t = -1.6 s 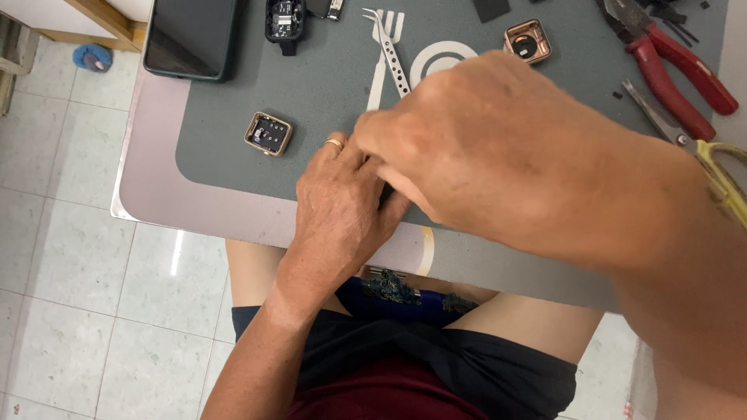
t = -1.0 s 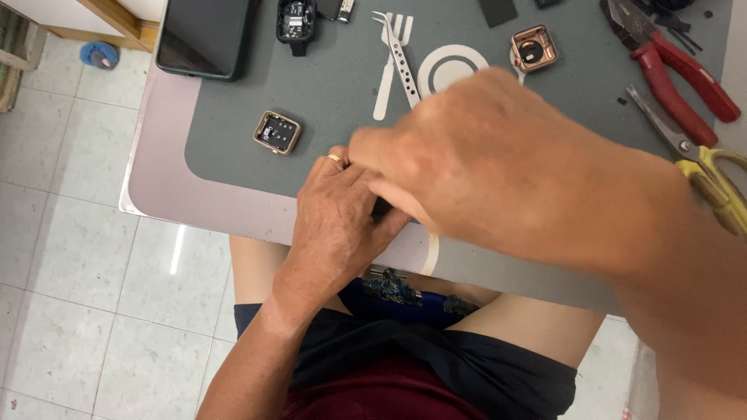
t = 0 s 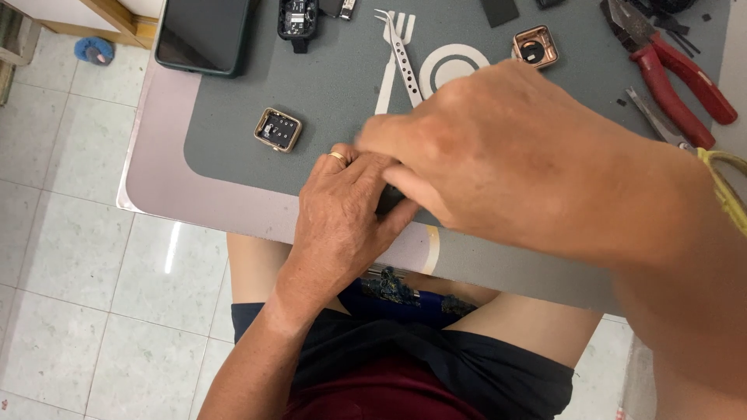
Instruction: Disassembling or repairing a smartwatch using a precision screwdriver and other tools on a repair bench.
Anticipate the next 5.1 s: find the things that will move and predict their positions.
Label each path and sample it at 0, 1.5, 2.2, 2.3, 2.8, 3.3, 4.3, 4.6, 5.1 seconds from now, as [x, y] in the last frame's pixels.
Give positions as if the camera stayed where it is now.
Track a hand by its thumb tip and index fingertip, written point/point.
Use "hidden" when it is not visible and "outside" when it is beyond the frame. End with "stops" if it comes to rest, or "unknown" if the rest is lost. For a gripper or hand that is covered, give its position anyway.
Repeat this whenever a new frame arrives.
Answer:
right hand: [420, 150]/[437, 161] [425, 156]/[449, 169] [415, 152]/[444, 163] [425, 171]/[367, 186] [417, 173]/[450, 173] [468, 181]/[394, 198] [441, 183]/[421, 193] [445, 152]/[449, 173] [444, 175]/[433, 193]

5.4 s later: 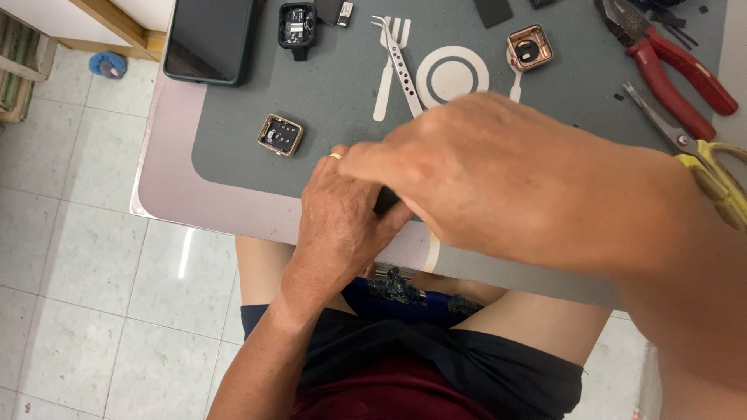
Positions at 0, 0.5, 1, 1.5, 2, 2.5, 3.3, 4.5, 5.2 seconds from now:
left hand: [408, 189]/[391, 173] [411, 189]/[396, 174] [412, 184]/[387, 182] [414, 192]/[392, 185] [415, 182]/[397, 183] [416, 178]/[404, 188] [411, 189]/[390, 170] [418, 199]/[388, 202] [405, 209]/[389, 149]
right hand: [454, 171]/[403, 191] [433, 154]/[409, 176] [441, 168]/[360, 165] [418, 166]/[432, 180] [439, 148]/[443, 165] [415, 153]/[426, 170] [438, 168]/[408, 192] [382, 146]/[397, 179] [424, 169]/[370, 152]

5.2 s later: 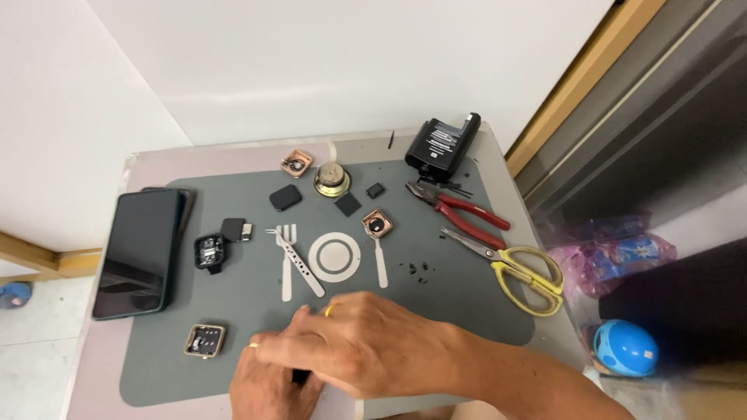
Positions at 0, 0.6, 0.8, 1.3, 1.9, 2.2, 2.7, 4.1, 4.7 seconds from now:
opened black smartwatch body: hidden [311, 352] [312, 346] [312, 330] [315, 336] [308, 344] hidden hidden hidden
left hand: [326, 357]/[300, 310] [326, 343]/[310, 318] [323, 347]/[305, 310] [323, 341]/[305, 321] [324, 339]/[299, 303] [320, 335]/[289, 301] [324, 345]/[300, 298] [303, 341]/[297, 346] [307, 337]/[296, 348]
right hand: [303, 340]/[261, 343] [309, 339]/[270, 331] [290, 349]/[258, 347] [310, 331]/[262, 324] [310, 328]/[263, 330] [298, 335]/[260, 345] [284, 343]/[247, 360] [297, 333]/[291, 331] [284, 314]/[298, 323]

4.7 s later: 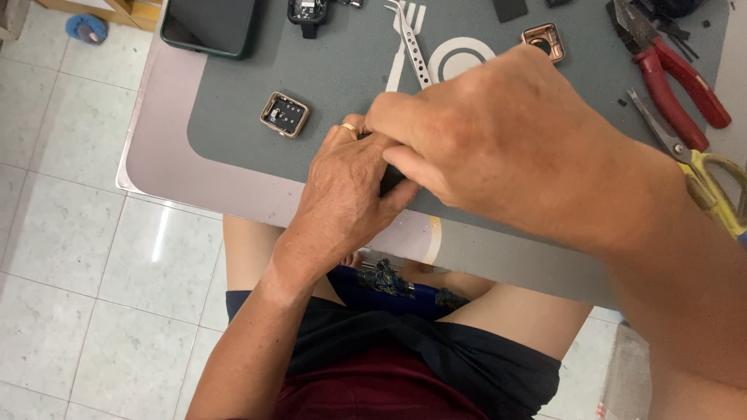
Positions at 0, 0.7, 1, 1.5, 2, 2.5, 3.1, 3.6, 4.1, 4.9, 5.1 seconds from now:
opened black smartwatch body: hidden hidden hidden hidden hidden [399, 174] [415, 159] [416, 157] [412, 160] [429, 158] [432, 157]
left hand: [409, 166]/[395, 172] [407, 177]/[404, 149] [409, 173]/[401, 152] [412, 169]/[395, 166] [408, 167]/[392, 167] [406, 175]/[395, 164] [417, 174]/[412, 160] [417, 171]/[419, 143] [424, 168]/[408, 161] [423, 184]/[433, 111] [425, 183]/[423, 116]
right hand: [407, 121]/[424, 138] [458, 144]/[361, 140] [454, 148]/[387, 152] [414, 126]/[414, 141] [416, 141]/[366, 130] [443, 153]/[360, 139] [434, 142]/[379, 132] [432, 151]/[367, 119] [427, 159]/[384, 120] [440, 116]/[424, 51] outside

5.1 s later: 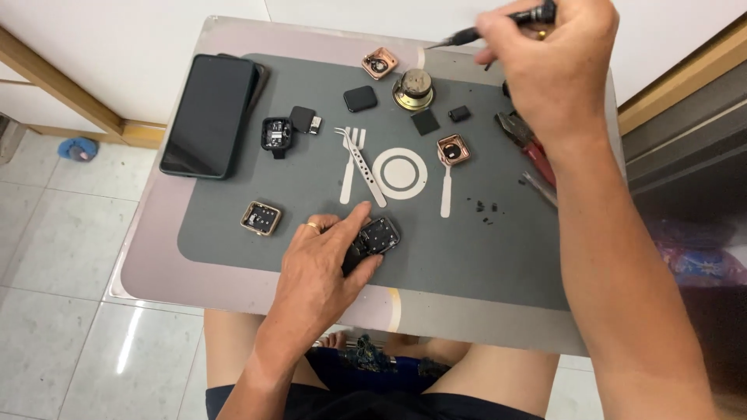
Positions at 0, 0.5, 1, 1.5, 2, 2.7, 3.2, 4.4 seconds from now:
black precision screwdriver: [490, 28] [467, 61] [466, 65] [474, 69] [470, 78] [472, 75] [473, 80] [464, 88]
right hand: [479, 17]/[486, 31] [463, 54]/[472, 18] [463, 56]/[469, 27] [478, 55]/[491, 33] [475, 62]/[484, 42] [478, 61]/[488, 43] [477, 64]/[486, 49] [462, 72]/[470, 63]

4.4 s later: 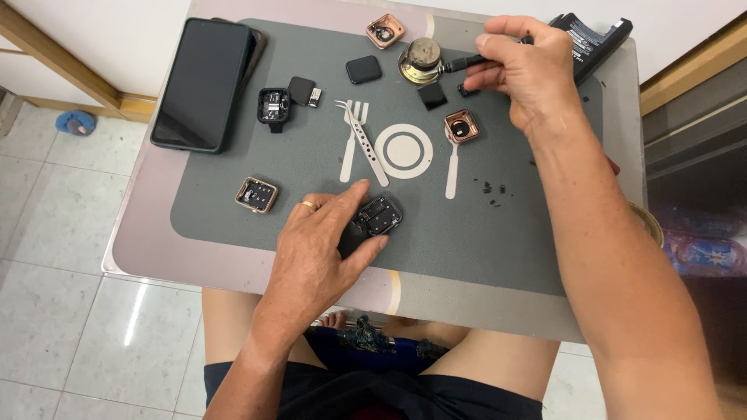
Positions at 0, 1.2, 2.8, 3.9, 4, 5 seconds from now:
black precision screwdriver: [476, 60] [398, 135] [413, 131] [398, 139] [398, 136] [376, 169]
left hand: [383, 241]/[366, 185] [341, 208]/[333, 184] unknown
right hand: [475, 41]/[484, 31] [391, 121]/[389, 89] [402, 114]/[403, 82] [395, 116]/[400, 90] [394, 114]/[400, 88] [367, 156]/[365, 120]

